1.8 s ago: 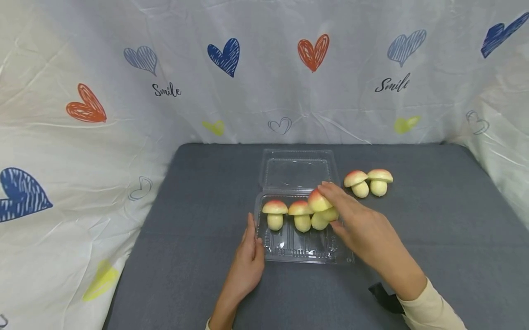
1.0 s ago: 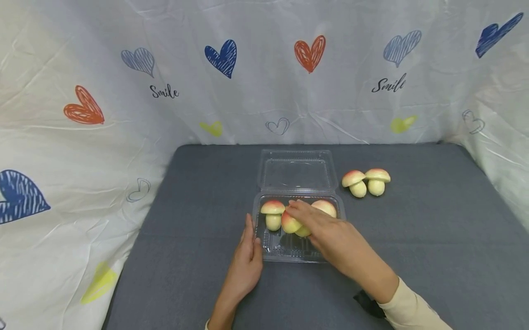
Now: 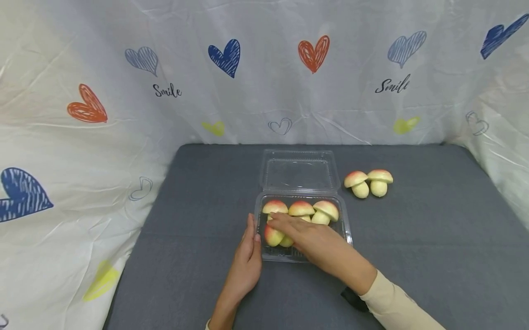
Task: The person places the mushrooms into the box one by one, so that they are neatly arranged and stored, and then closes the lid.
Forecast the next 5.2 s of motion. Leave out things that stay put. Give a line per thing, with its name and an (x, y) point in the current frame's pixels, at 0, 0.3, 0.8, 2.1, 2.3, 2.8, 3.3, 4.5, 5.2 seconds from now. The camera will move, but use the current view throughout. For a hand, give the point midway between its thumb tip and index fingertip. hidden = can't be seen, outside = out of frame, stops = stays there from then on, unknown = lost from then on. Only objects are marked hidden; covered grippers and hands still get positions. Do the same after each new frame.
right hand: (283, 233) (282, 232) (279, 237) (280, 232) (282, 229) (296, 216) (319, 196) (371, 179) (382, 181)

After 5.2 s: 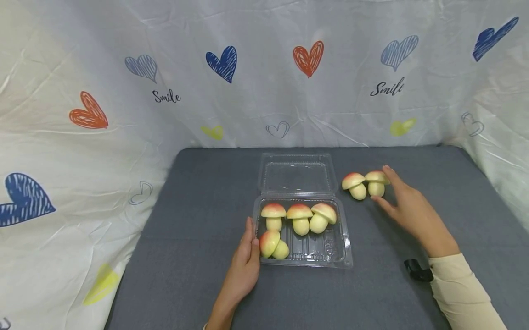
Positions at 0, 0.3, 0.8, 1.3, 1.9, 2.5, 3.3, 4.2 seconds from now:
red-capped yellow toy mushroom: (376, 182) (376, 182) (376, 182) (376, 182) (376, 182) (380, 176) (367, 175) (341, 194)
right hand: (379, 182) (380, 183) (378, 183) (375, 181) (376, 183) (382, 178) (369, 178) (345, 198)

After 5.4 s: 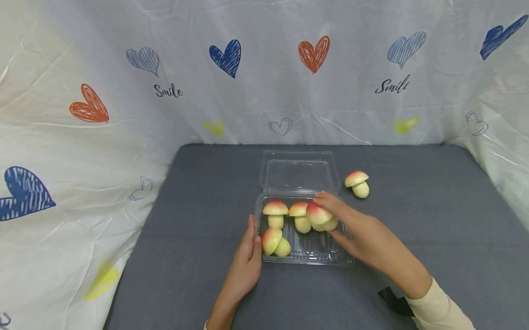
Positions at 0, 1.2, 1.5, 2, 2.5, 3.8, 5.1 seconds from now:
red-capped yellow toy mushroom: (321, 215) (305, 235) (302, 236) (297, 238) (296, 237) (300, 238) (301, 238)
right hand: (324, 218) (307, 234) (307, 233) (301, 234) (303, 235) (303, 240) (342, 196)

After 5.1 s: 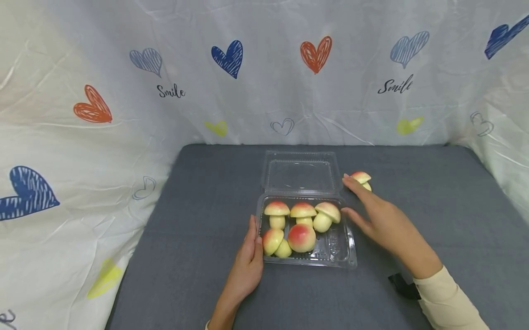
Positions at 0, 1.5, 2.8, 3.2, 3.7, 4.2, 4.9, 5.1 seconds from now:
red-capped yellow toy mushroom: (361, 180) (359, 184) (362, 182) (363, 182) (358, 183) (354, 185) (344, 193) (341, 198)
right hand: (343, 197) (359, 185) (364, 182) (365, 183) (360, 185) (357, 188) (347, 198) (344, 202)

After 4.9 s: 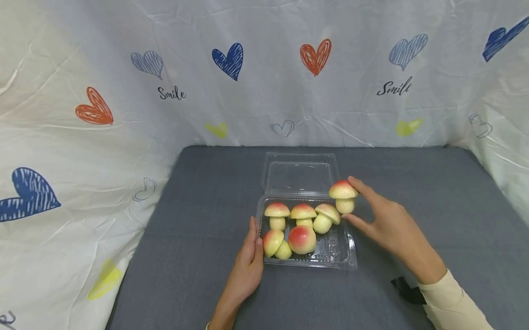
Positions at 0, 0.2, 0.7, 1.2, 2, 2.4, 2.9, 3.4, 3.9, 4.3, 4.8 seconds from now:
red-capped yellow toy mushroom: (344, 194) (341, 199) (335, 209) (329, 221) (327, 227) (324, 229) (327, 233) (329, 239) (330, 245) stops
right hand: (347, 199) (344, 203) (338, 214) (330, 226) (330, 232) (333, 232) (335, 236) (339, 241) (337, 247) (338, 247) (348, 222)

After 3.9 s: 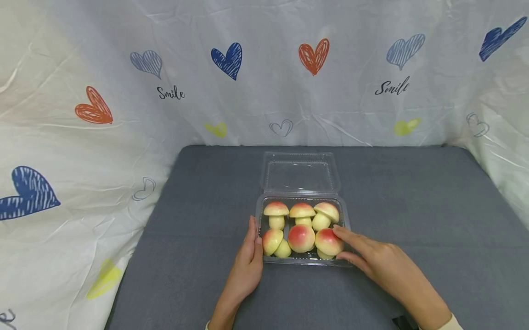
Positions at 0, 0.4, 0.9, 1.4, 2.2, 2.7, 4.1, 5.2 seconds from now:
left hand: (255, 226) (255, 226) (244, 211) (245, 181) unknown
right hand: (335, 245) (336, 245) (347, 220) (349, 185) (341, 174) (344, 166) (356, 160) (367, 191)

